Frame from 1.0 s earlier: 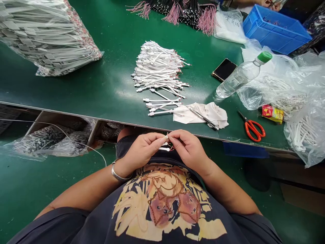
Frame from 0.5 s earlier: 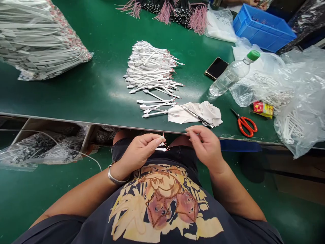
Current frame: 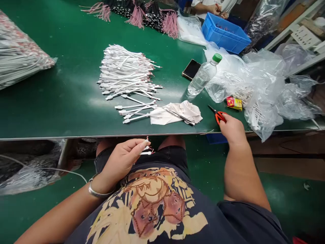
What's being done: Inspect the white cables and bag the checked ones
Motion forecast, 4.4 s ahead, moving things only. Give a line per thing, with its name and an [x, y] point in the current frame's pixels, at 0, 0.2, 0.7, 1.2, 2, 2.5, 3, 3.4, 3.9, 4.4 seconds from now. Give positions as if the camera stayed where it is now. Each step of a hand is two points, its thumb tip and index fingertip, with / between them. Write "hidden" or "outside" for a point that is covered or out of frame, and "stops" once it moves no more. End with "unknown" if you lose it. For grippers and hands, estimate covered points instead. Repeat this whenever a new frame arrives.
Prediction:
red-handled scissors: [218, 116] [219, 120] [172, 150] [161, 153] [161, 152] [193, 135] [217, 117] stops
single white cable: [147, 142] [147, 142] [149, 145] [149, 147] [149, 148] [147, 146] [147, 144] [144, 144] [138, 148] [130, 127]
left hand: [147, 143]/[151, 145] [145, 144]/[150, 143] [146, 147]/[152, 146] [147, 150]/[152, 150] [147, 150]/[152, 151] [146, 148]/[151, 147] [146, 148]/[151, 146] [142, 149]/[149, 144] [137, 147]/[143, 153] [118, 123]/[124, 108]
right hand: [223, 121]/[221, 116] [224, 123]/[222, 118] [168, 158]/[175, 149] [157, 159]/[166, 151] [158, 156]/[165, 152] [188, 133]/[195, 133] [203, 118]/[202, 119] [144, 151]/[146, 157] [139, 143]/[140, 147] [130, 141]/[128, 133]

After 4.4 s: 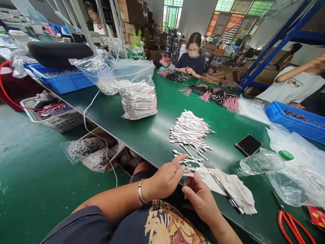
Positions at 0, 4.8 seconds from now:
left hand: [184, 168]/[188, 157] [191, 159]/[194, 153]
right hand: [184, 186]/[181, 176] outside/[166, 239]

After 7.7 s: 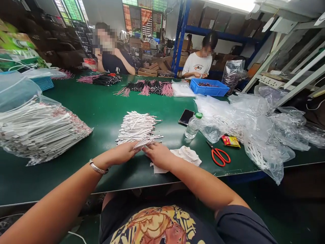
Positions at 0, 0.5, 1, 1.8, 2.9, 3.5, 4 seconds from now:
bunch of white cables: [143, 143] [128, 138] [123, 150] [143, 146] [137, 147] [138, 164] [135, 162]
left hand: [142, 149]/[142, 151] [136, 147]/[133, 148] [139, 151]/[139, 145] [130, 149]/[136, 146] [104, 152]/[120, 145] [92, 168]/[105, 157] [96, 166]/[113, 157]
right hand: [147, 155]/[142, 149] [146, 147]/[140, 138] [117, 163]/[123, 129] [137, 132]/[137, 141] [125, 151]/[122, 157] [121, 170]/[119, 172] [122, 169]/[122, 177]

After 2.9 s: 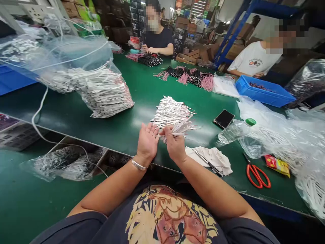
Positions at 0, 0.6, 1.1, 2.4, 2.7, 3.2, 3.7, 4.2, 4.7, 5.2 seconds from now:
bunch of white cables: [178, 129] [172, 144] [171, 142] [173, 130] [169, 133] [165, 141] [176, 127] [162, 139] [168, 160] [168, 160]
left hand: [146, 124]/[157, 122] [135, 133]/[144, 128] [140, 133]/[151, 130] [158, 135]/[156, 120] [161, 132]/[156, 114] [170, 151]/[173, 130] [148, 120]/[156, 118] [139, 125]/[143, 119] [175, 155]/[181, 155] [171, 149]/[177, 147]
right hand: [165, 129]/[161, 133] [156, 144]/[152, 144] [158, 144]/[156, 150] [163, 133]/[162, 136] [158, 137]/[156, 137] [159, 146]/[157, 147] [168, 125]/[163, 128] [160, 140]/[156, 140] [161, 172]/[153, 177] [163, 174]/[155, 175]

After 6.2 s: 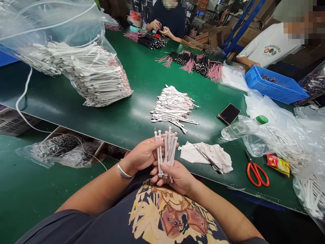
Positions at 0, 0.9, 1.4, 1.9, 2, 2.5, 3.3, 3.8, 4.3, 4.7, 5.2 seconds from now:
bunch of white cables: [167, 152] [165, 152] [164, 153] [166, 152] [166, 151] [166, 150] [165, 150] [165, 149] [164, 150] [164, 149] [164, 135]
left hand: [165, 140]/[174, 136] [168, 142]/[173, 139] [170, 143]/[171, 144] [168, 141]/[171, 142] [167, 141]/[171, 141] [170, 143]/[170, 143] [169, 141]/[167, 142] [170, 141]/[165, 139] [173, 142]/[172, 142] [175, 141]/[174, 144] [175, 127]/[175, 126]
right hand: [161, 164]/[154, 165] [168, 155]/[155, 161] [165, 157]/[155, 161] [173, 152]/[160, 158] [173, 152]/[160, 157] [170, 152]/[159, 157] [167, 153]/[159, 156] [165, 156]/[160, 159] [162, 160]/[158, 164] [162, 158]/[158, 162] [173, 127]/[175, 123]

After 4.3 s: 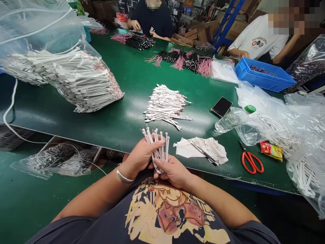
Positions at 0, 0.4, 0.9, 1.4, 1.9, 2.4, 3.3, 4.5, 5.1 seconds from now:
bunch of white cables: [158, 149] [157, 148] [156, 134] [157, 135] [154, 128] [155, 125] [148, 119] [154, 133] [155, 134]
left hand: [165, 140]/[166, 140] [167, 138]/[167, 142] [166, 125]/[167, 124] [167, 125]/[168, 124] [161, 118]/[163, 118] [161, 114]/[163, 111] [155, 109]/[157, 107] [158, 123]/[161, 120] [159, 125]/[162, 122]
right hand: [156, 159]/[153, 163] [155, 156]/[153, 161] [164, 125]/[166, 121] [166, 117]/[167, 122] [174, 129]/[170, 126] [176, 127]/[167, 123] [175, 134]/[172, 130] [171, 148]/[167, 149] [173, 147]/[170, 154]

